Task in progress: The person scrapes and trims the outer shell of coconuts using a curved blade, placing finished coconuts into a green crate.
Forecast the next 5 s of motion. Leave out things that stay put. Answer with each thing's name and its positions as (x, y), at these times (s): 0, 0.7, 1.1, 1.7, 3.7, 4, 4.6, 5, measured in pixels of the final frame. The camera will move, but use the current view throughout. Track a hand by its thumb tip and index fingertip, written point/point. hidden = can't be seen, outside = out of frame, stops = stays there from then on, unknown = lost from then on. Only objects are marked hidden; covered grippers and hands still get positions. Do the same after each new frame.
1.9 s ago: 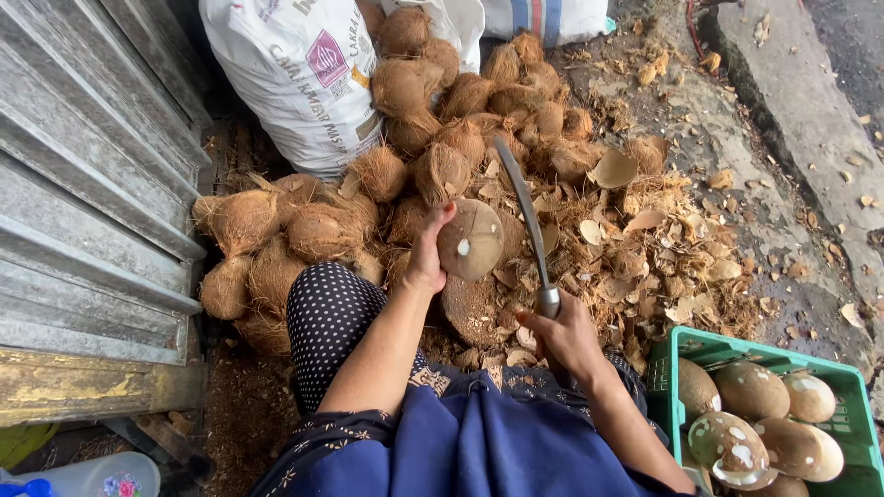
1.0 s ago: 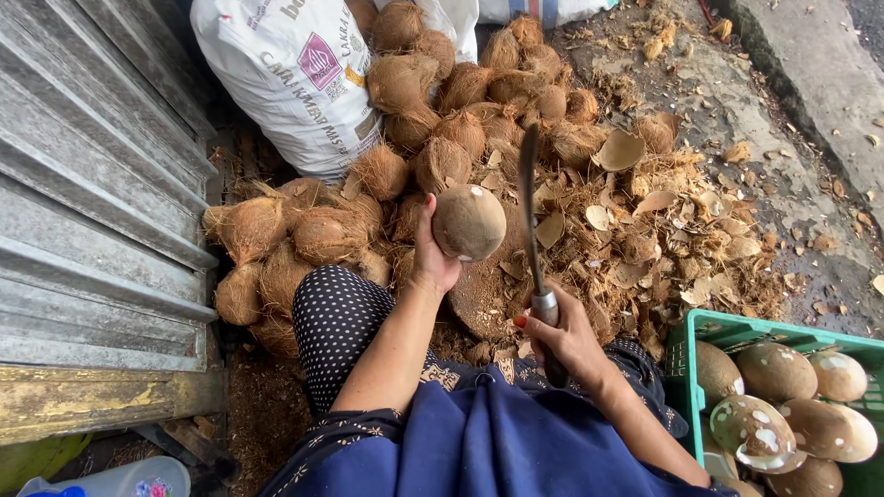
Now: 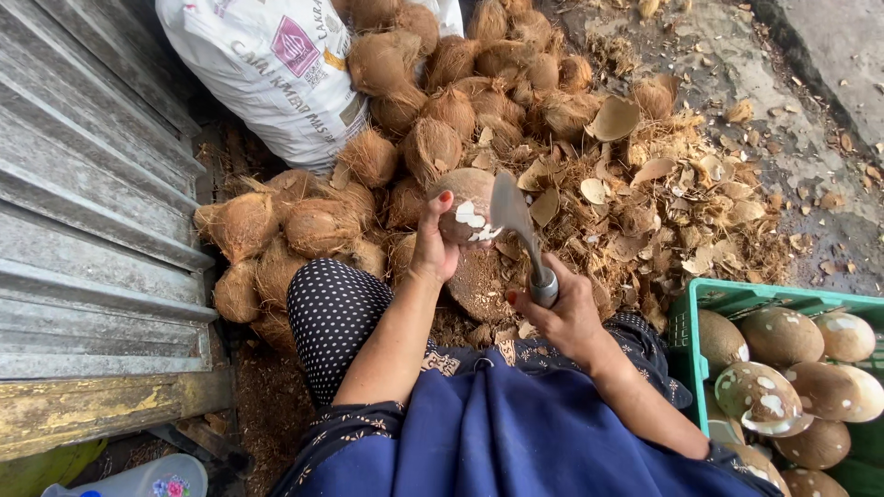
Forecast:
curved blade: (526, 235) (536, 237) (508, 229) (583, 272) (571, 269) (556, 253) (663, 309) (546, 295)
smooth shelled coconut: (466, 206) (455, 203) (481, 210) (569, 248) (839, 441) stops
left hand: (448, 196)/(459, 193) (418, 189)/(448, 203) (442, 193)/(465, 205) (563, 242)/(529, 225) (425, 195)/(418, 160) (352, 176)/(338, 144) (245, 300)/(260, 294) (289, 303)/(301, 314)
right hand: (512, 301)/(527, 292) (525, 316)/(542, 311) (513, 302)/(521, 290) (608, 285)/(587, 275) (583, 333)/(589, 327) (539, 341)/(548, 338) (632, 308)/(639, 319) (584, 360)/(591, 338)

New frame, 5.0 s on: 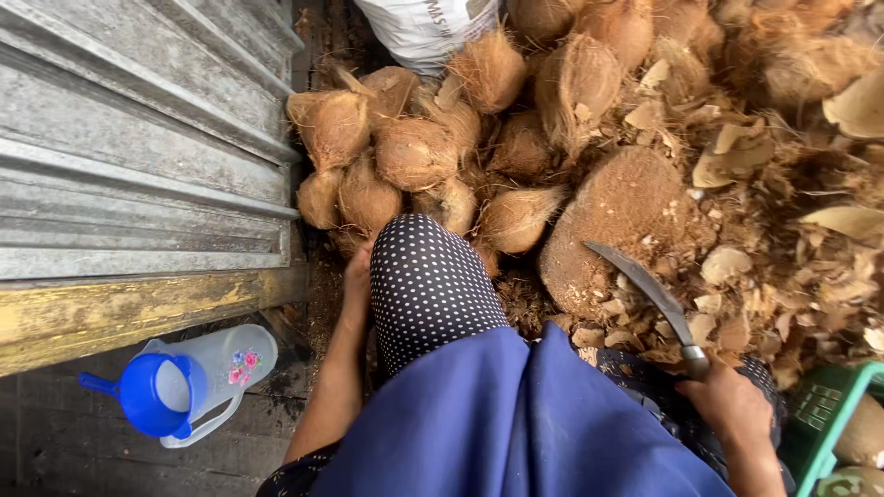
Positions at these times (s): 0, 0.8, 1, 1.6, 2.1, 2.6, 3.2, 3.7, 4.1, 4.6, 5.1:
curved blade: (660, 300) (670, 293) (673, 292) (673, 282) (677, 279) (719, 284) (693, 288) (831, 221) (660, 256) (660, 246) (650, 242)
fibrous brown coconut: (517, 220) (517, 220) (536, 214) (519, 165) (579, 199) (598, 197) (588, 201) (606, 199) (598, 215) (602, 204) (603, 199)
left hand: (378, 248)/(388, 261) (499, 227)/(527, 169) (519, 246)/(546, 178) (524, 214)/(511, 141) (611, 188)/(541, 193) (617, 208)/(635, 176) (599, 249)/(595, 159) (603, 249)/(621, 167) (599, 253)/(627, 176) (593, 250)/(625, 177) (591, 247)/(616, 176)
right hand: (681, 390)/(698, 365) (702, 371)/(715, 373) (703, 372)/(715, 372) (702, 360)/(708, 353) (708, 365)/(714, 356) (667, 369)/(673, 374) (635, 365)/(642, 358) (715, 345)/(745, 324) (633, 340)/(643, 329) (623, 339)/(630, 336) (613, 332)/(617, 324)

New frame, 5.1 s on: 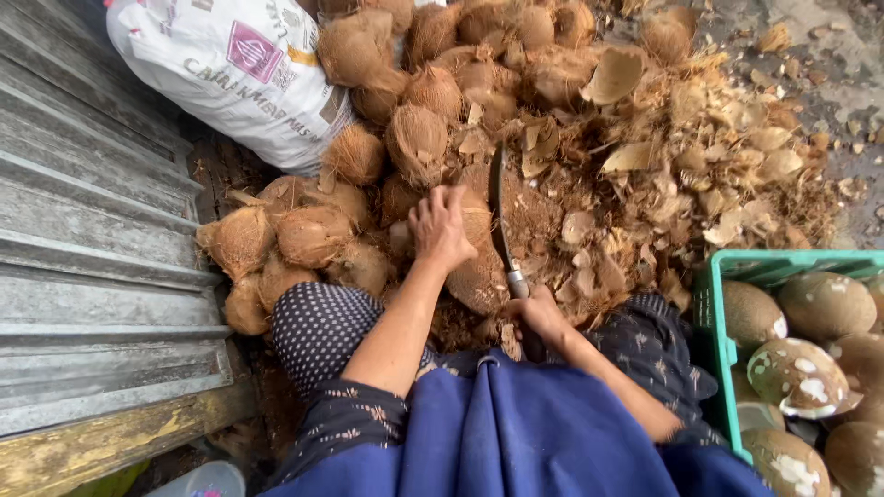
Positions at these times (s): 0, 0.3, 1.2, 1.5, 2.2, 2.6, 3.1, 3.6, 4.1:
curved blade: (500, 235) (667, 194) (505, 189) (485, 230) (479, 202) (483, 243) (484, 243) (501, 239) (494, 235)
fibrous brown coconut: (460, 218) (455, 218) (443, 219) (445, 221) (437, 215) (448, 220) stops
left hand: (468, 258)/(458, 197) (467, 258)/(452, 196) (458, 257)/(439, 195) (460, 257)/(445, 195) (454, 258)/(431, 199) stops
right hand: (504, 317)/(507, 310) (538, 268)/(551, 275) (506, 297)/(512, 287) (494, 309)/(501, 310) (498, 305)/(501, 296) (487, 314)/(495, 310) (486, 305)/(490, 302) (498, 303)/(505, 302) (490, 292)/(500, 294)

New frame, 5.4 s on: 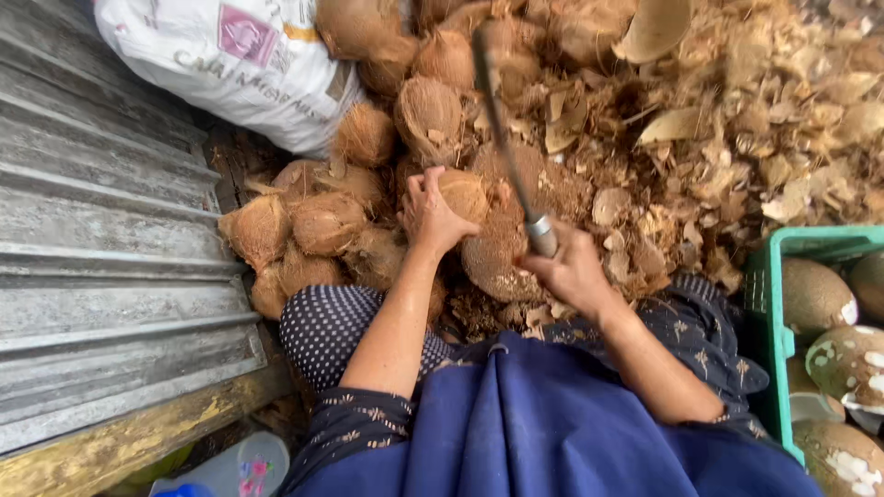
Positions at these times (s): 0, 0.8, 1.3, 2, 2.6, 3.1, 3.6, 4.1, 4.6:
curved blade: (511, 163) (506, 198) (491, 202) (522, 147) (569, 130) (558, 142) (554, 147) (512, 218) (555, 189)
left hand: (478, 229)/(441, 168) (477, 231)/(440, 168) (461, 238)/(443, 167) (458, 238)/(452, 168) (470, 241)/(464, 169) (470, 244)/(461, 171) (472, 242)/(463, 169) (472, 242)/(459, 167) (492, 233)/(446, 164)
right hand: (519, 258)/(529, 248) (514, 276)/(519, 273) (508, 284)/(516, 287) (515, 261)/(526, 251) (522, 261)/(535, 256) (517, 280)/(520, 264) (518, 275)/(527, 268) (518, 290)/(525, 278) (517, 256)/(528, 246)

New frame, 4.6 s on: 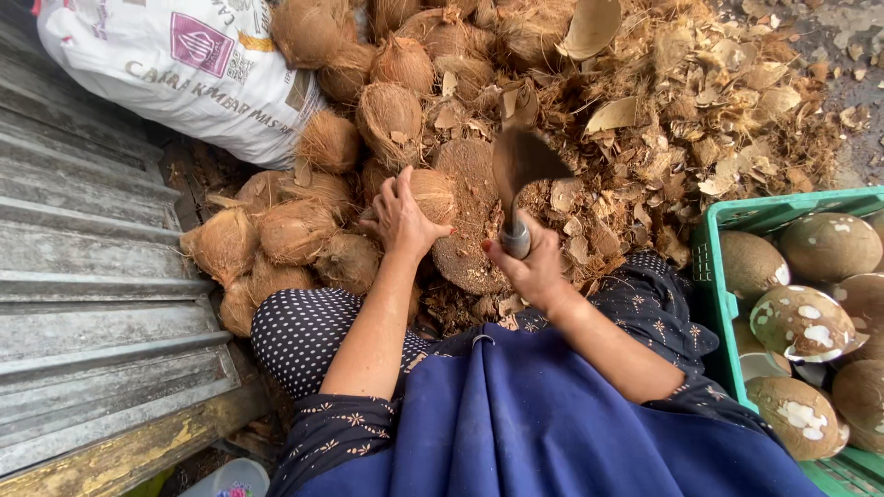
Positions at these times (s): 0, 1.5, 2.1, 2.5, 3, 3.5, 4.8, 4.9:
curved blade: (514, 186) (488, 212) (635, 104) (473, 169) (471, 201) (640, 155) (455, 220) (452, 221)
fibrous brown coconut: (424, 200) (427, 177) (432, 183) (425, 179) (426, 191) (441, 193) (419, 215) (419, 226)
left hand: (459, 234)/(411, 170) (469, 205)/(402, 155) (460, 223)/(423, 161) (445, 230)/(432, 165) (445, 231)/(416, 169) (454, 237)/(422, 173) (429, 243)/(413, 184) (433, 252)/(417, 195)
right hand: (483, 251)/(493, 242) (499, 291)/(501, 287) (512, 218)/(524, 223) (498, 276)/(508, 277) (493, 286)/(497, 281) (487, 225)/(498, 233) (470, 271)/(475, 269) (471, 289)/(476, 286)

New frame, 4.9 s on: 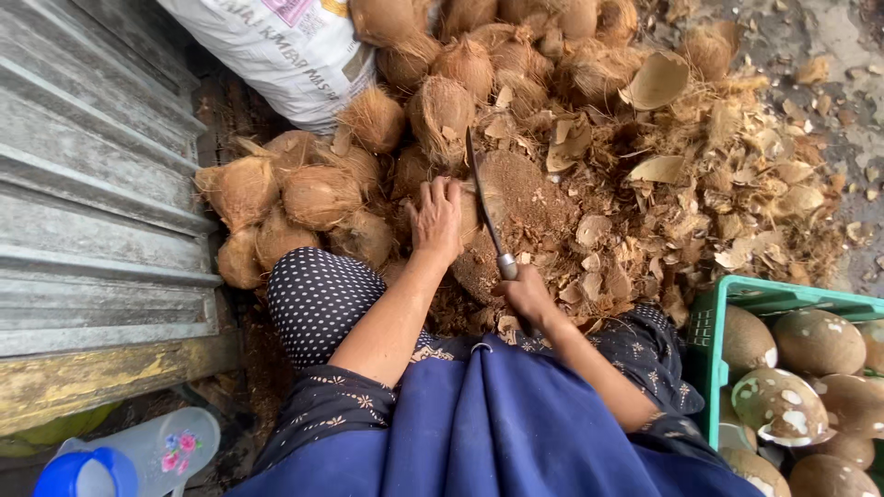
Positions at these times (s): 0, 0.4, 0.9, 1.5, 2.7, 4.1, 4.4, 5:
curved blade: (488, 218) (519, 183) (497, 215) (496, 202) (674, 342) (549, 243) (547, 254) (500, 220)
fibrous brown coconut: (452, 215) (463, 198) (457, 203) (455, 199) (460, 197) (456, 201) (469, 200) (458, 200)
left hand: (458, 243)/(458, 185) (477, 236)/(454, 173) (471, 236)/(458, 169) (471, 245)/(460, 176) (469, 238)/(450, 176) (474, 243)/(446, 174) (471, 236)/(466, 166) (469, 237)/(458, 167)
right hand: (491, 287)/(494, 285) (519, 274)/(530, 272) (501, 288)/(508, 295) (501, 293)/(513, 281) (811, 426)/(664, 386) (551, 307)/(573, 271) (574, 325)/(573, 321) (501, 294)/(506, 292)

